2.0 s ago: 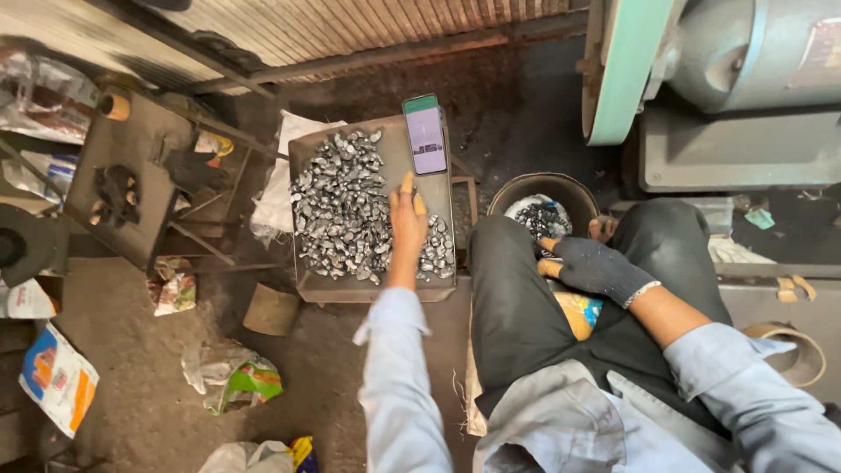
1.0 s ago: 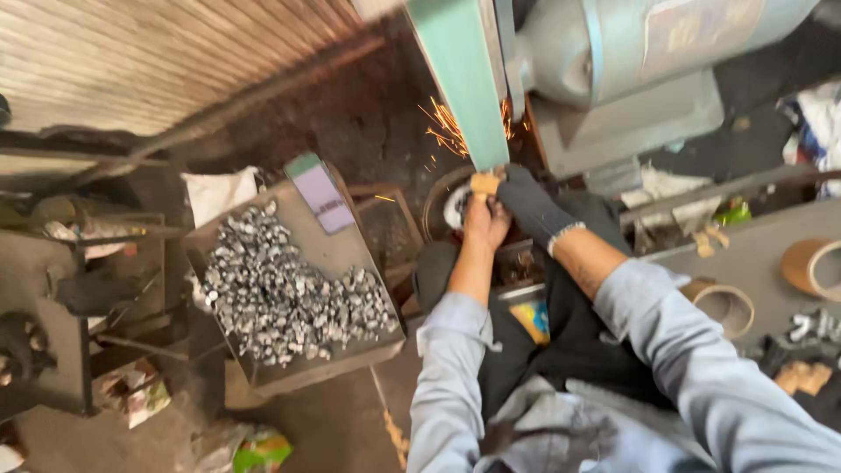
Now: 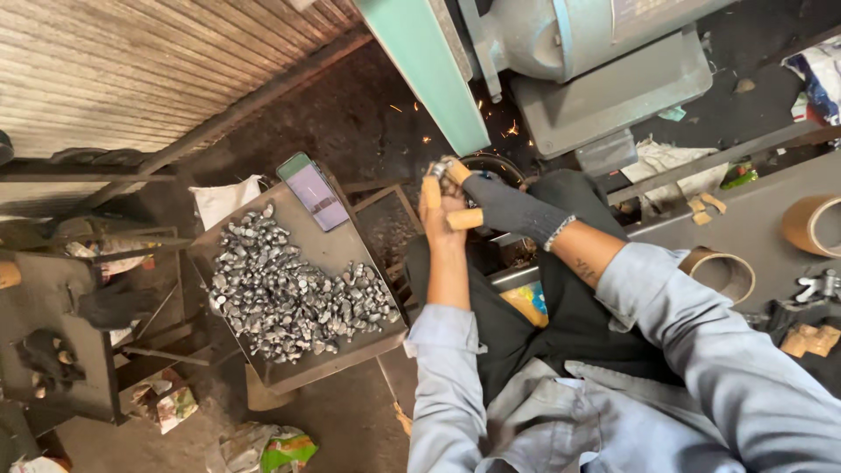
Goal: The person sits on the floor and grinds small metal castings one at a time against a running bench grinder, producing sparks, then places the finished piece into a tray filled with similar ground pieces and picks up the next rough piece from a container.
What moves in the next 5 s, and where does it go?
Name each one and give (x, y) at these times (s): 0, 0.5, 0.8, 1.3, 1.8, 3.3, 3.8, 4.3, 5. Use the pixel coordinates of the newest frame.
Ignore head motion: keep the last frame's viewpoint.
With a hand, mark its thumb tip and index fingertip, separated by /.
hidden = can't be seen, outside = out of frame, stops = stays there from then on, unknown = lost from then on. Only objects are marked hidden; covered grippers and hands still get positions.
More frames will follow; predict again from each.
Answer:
small metal casting: (440, 169) (476, 158) (476, 164) (471, 161) hidden hidden hidden hidden hidden
small metal casting: hidden hidden hidden hidden hidden (472, 218) (482, 161) (504, 178) (459, 155)
left hand: (444, 175)/(445, 163) (498, 168)/(499, 165) (494, 177)/(490, 171) (466, 168)/(462, 154) (420, 187)/(385, 169) (466, 227)/(467, 217) (489, 176)/(500, 176) (506, 190)/(515, 186) (446, 148)/(447, 135)
right hand: (457, 207)/(445, 177) (478, 164)/(474, 171) (473, 171)/(476, 171) (477, 171)/(468, 177) (462, 209)/(454, 178) (487, 209)/(470, 205) (480, 193)/(476, 186) (496, 208)/(483, 178) (468, 187)/(453, 164)

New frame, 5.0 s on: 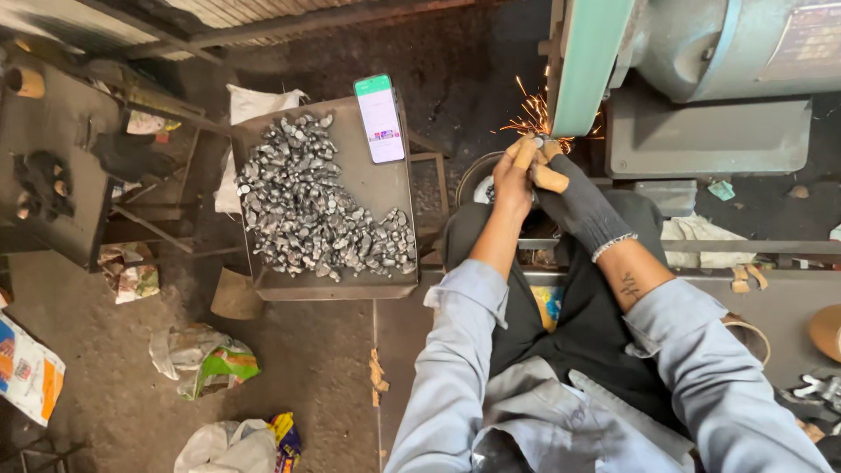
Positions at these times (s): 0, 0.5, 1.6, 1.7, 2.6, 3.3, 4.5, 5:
small metal casting: (540, 141) (576, 160) (550, 141) (546, 140) hidden hidden hidden hidden
small metal casting: hidden hidden hidden hidden hidden (559, 150) (527, 150) (564, 152)
left hand: (529, 130)/(533, 118) (578, 186)/(582, 173) (542, 121)/(540, 112) (539, 116)/(538, 105) (477, 212)/(470, 199) (559, 159)/(574, 165) (512, 142)/(514, 133) (568, 179)/(567, 171)
right hand: (540, 173)/(532, 147) (576, 173)/(571, 163) (550, 151)/(540, 142) (536, 156)/(529, 137) (516, 232)/(527, 187) (554, 182)/(548, 167) (514, 174)/(514, 160) (564, 171)/(555, 173)

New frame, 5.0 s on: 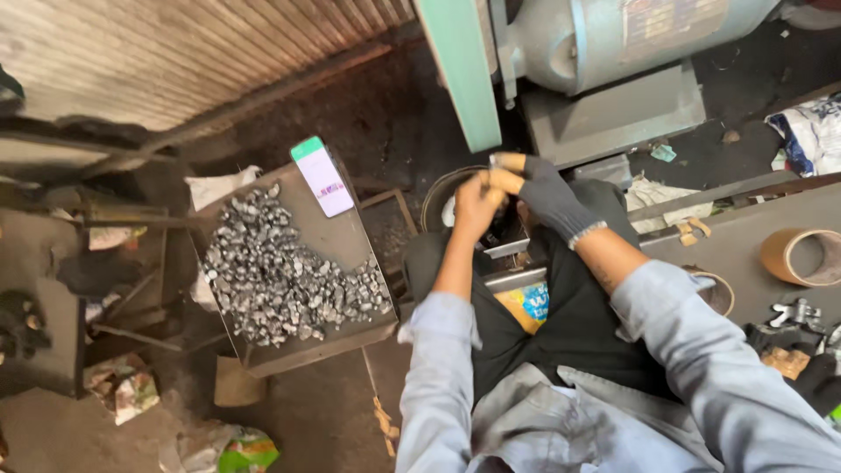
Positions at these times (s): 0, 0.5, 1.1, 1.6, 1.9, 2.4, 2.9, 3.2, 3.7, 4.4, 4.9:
small metal casting: hidden hidden hidden hidden hidden hidden (501, 231) (510, 210) (486, 165) (475, 164) (488, 193)
left hand: (507, 184)/(504, 177) (507, 175)/(500, 162) (469, 143)/(465, 133) (373, 225)/(353, 212) (392, 268)/(381, 251) (370, 251)/(358, 226) (491, 224)/(476, 202) (529, 222)/(540, 223) (487, 168)/(496, 168) (473, 172)/(468, 159) (512, 205)/(508, 205)
right hand: (497, 179)/(491, 183) (490, 169)/(500, 166) (480, 168)/(466, 163) (476, 238)/(487, 216) (475, 256)/(463, 228) (481, 272)/(479, 245) (510, 220)/(499, 220) (516, 207)/(495, 208) (477, 193)/(473, 185) (483, 179)/(471, 178) (497, 195)/(493, 193)

